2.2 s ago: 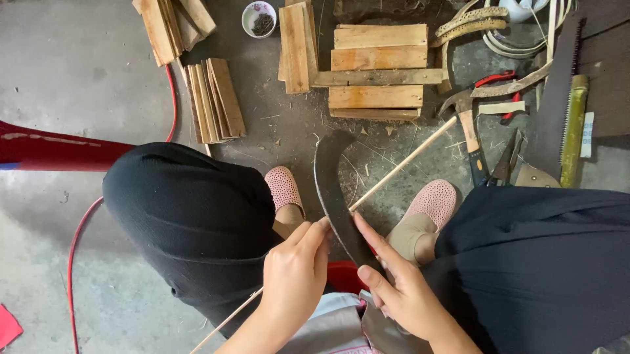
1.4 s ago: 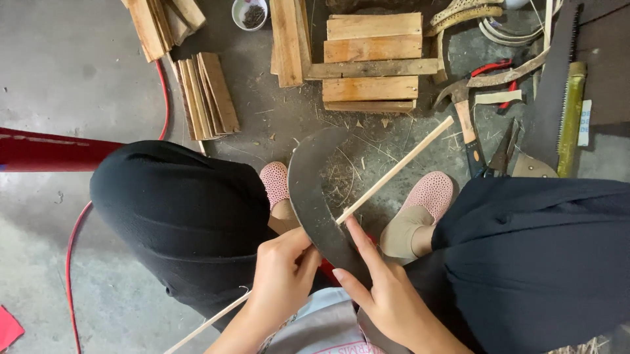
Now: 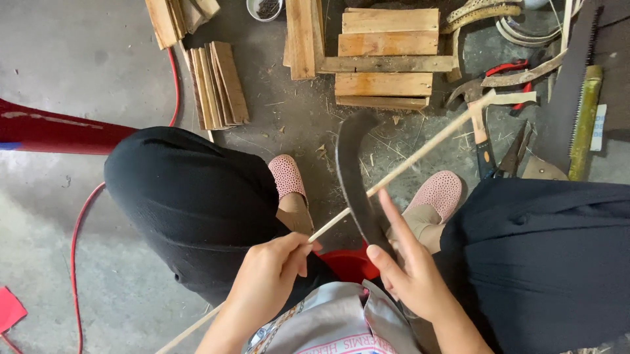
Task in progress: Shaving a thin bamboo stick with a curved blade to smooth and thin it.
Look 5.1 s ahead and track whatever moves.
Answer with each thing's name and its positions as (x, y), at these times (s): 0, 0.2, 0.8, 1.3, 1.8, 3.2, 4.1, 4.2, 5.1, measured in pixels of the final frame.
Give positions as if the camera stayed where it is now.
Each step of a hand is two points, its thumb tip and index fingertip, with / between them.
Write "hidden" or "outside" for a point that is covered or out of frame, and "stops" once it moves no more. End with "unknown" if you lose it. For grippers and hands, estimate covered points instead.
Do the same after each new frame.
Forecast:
curved sickle blade: (360, 206) (331, 216) (319, 225) (292, 244) (277, 260) (339, 210) (321, 222) (321, 222) (327, 218)
thin bamboo stick: (335, 220) (349, 201) (353, 202) (352, 211) (346, 220) (374, 204) (356, 220) (355, 219) (351, 213)
left hand: (307, 245)/(318, 252) (319, 231)/(325, 240) (308, 244)/(312, 261) (287, 265)/(295, 279) (282, 279)/(291, 287) (326, 248)/(332, 246) (314, 248)/(308, 259) (316, 247)/(310, 260) (312, 238)/(310, 255)
right hand: (371, 248)/(383, 194) (351, 266)/(358, 204) (343, 276)/(347, 216) (326, 295)/(332, 234) (320, 308)/(328, 240) (360, 259)/(365, 200) (346, 272)/(349, 209) (345, 272)/(346, 210) (352, 271)/(354, 207)

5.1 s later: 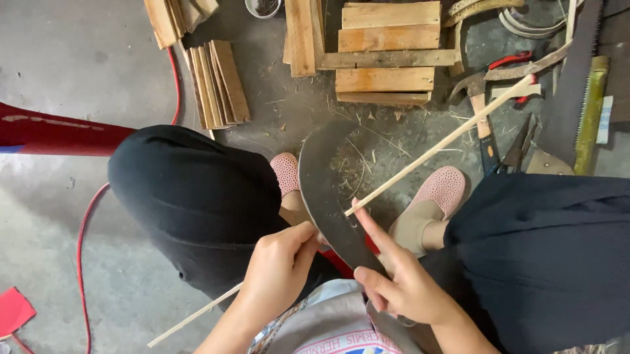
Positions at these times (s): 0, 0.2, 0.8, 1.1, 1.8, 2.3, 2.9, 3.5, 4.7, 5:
curved sickle blade: (329, 216) (338, 213) (330, 212) (323, 215) (330, 212) (322, 220) (346, 192) (323, 222) (340, 211) (340, 212)
thin bamboo stick: (352, 210) (369, 206) (367, 201) (367, 199) (354, 206) (376, 203) (372, 197) (353, 200) (371, 198) (372, 204)
left hand: (314, 237)/(312, 253) (328, 237)/(325, 247) (321, 237)/(316, 248) (310, 242)/(309, 244) (319, 231)/(312, 247) (313, 243)/(315, 252) (324, 241)/(334, 243) (306, 239)/(313, 250) (330, 228)/(334, 237) (333, 233)/(339, 238)
right hand: (354, 269)/(356, 205) (360, 264)/(362, 202) (357, 269)/(355, 209) (354, 270)/(350, 213) (353, 268)/(353, 209) (350, 274)/(346, 216) (369, 250)/(379, 196) (347, 283)/(352, 213) (356, 270)/(364, 204) (359, 271)/(364, 204)

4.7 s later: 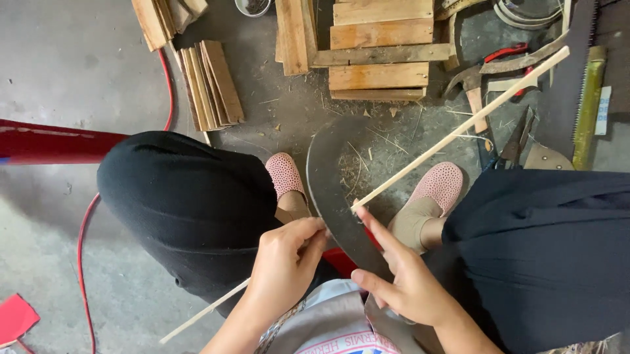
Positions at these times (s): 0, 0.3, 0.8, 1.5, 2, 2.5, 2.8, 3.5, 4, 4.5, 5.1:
curved sickle blade: (335, 214) (334, 216) (345, 210) (329, 218) (326, 221) (330, 217) (334, 216) (318, 224) (315, 223) (322, 219) (335, 206)
thin bamboo stick: (365, 201) (366, 207) (380, 209) (373, 210) (371, 208) (390, 199) (381, 203) (372, 203) (371, 205) (357, 208) (356, 208)
left hand: (324, 232)/(328, 241) (327, 237)/(333, 242) (336, 245)/(339, 232) (319, 247)/(322, 260) (317, 248)/(316, 260) (332, 241)/(325, 245) (328, 238)/(319, 262) (314, 244)/(307, 262) (310, 248)/(316, 262) (316, 244)/(302, 264) (313, 247)/(318, 259)
right hand: (352, 274)/(358, 206) (354, 275)/(358, 207) (362, 267)/(365, 202) (351, 274)/(354, 207) (348, 276)/(351, 207) (352, 275)/(353, 212) (353, 270)/(356, 205) (342, 281)/(340, 219) (344, 274)/(339, 223) (348, 263)/(342, 229) (354, 255)/(354, 210)

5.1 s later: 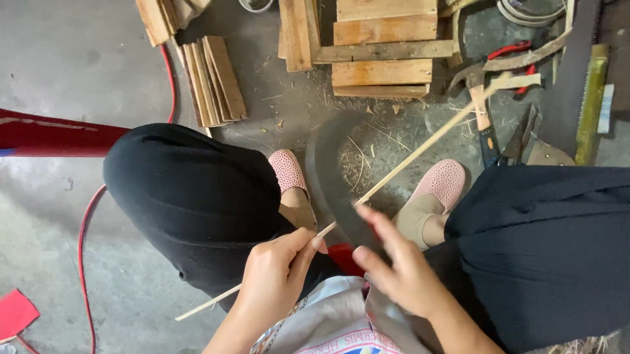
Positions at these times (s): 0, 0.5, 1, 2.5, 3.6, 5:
curved sickle blade: (338, 202) (339, 204) (325, 212) (344, 210) (323, 213) (345, 204)
thin bamboo stick: (358, 204) (377, 202) (379, 192) (333, 216) (367, 202) (374, 204)
left hand: (315, 242)/(321, 255) (316, 243)/(306, 266) (324, 233)/(324, 247) (307, 244)/(325, 239) (327, 240)/(321, 252) (328, 234)/(336, 238)
right hand: (357, 250)/(357, 206) (356, 252)/(363, 191) (350, 261)/(355, 198) (365, 263)/(365, 199) (350, 263)/(348, 202) (362, 253)/(365, 191)

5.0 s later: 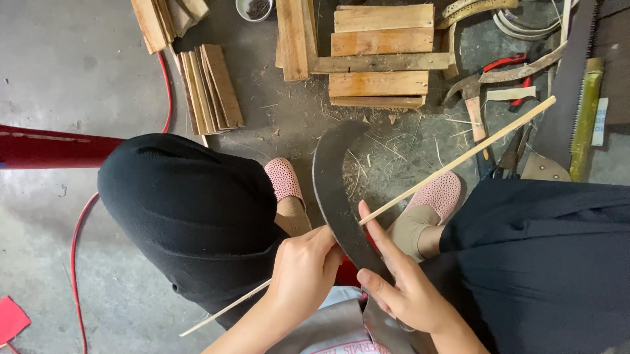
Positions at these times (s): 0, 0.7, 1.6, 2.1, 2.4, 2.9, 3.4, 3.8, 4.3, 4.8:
curved sickle blade: (341, 218) (322, 226) (343, 228) (320, 237) (316, 236) (321, 228) (340, 222) (332, 225) (310, 239) (394, 200)
thin bamboo stick: (370, 217) (367, 223) (382, 230) (370, 222) (365, 231) (362, 232) (362, 224) (366, 217) (364, 226) (313, 246)
left hand: (324, 247)/(332, 252) (322, 258)/(340, 264) (342, 259)/(332, 290) (316, 263)/(317, 276) (315, 266)/(317, 277) (319, 263)/(321, 275) (318, 258)/(327, 272) (329, 250)/(331, 268) (315, 262)/(308, 276) (287, 271)/(294, 286)
right hand: (358, 270)/(361, 205) (346, 279)/(355, 211) (364, 284)/(362, 216) (345, 292)/(346, 224) (341, 288)/(342, 219) (344, 282)/(350, 214) (358, 278)/(356, 216) (352, 280)/(352, 216) (338, 291)/(341, 221) (396, 245)/(408, 189)

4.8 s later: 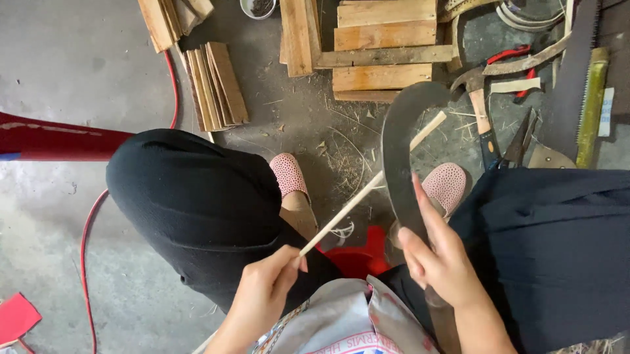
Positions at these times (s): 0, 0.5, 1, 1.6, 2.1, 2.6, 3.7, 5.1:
curved sickle blade: (401, 189) (331, 218) (338, 213) (349, 204) (345, 213) (334, 217) (368, 205) (394, 189)
thin bamboo stick: (321, 235) (357, 219) (370, 218) (338, 243) (332, 233) (351, 226) (338, 245) (330, 257)
left hand: (296, 259)/(302, 274) (332, 244)/(334, 255) (339, 240)/(336, 252) (332, 247)/(334, 260) (318, 244)/(315, 258) (332, 244)/(332, 248) (328, 251)/(336, 260) (321, 271)/(332, 266)
right hand: (403, 233)/(414, 179) (357, 271)/(360, 208) (360, 265)/(360, 205) (367, 255)/(372, 196) (364, 268)/(366, 209) (358, 268)/(355, 210) (379, 256)/(380, 201) (400, 236)/(406, 189)

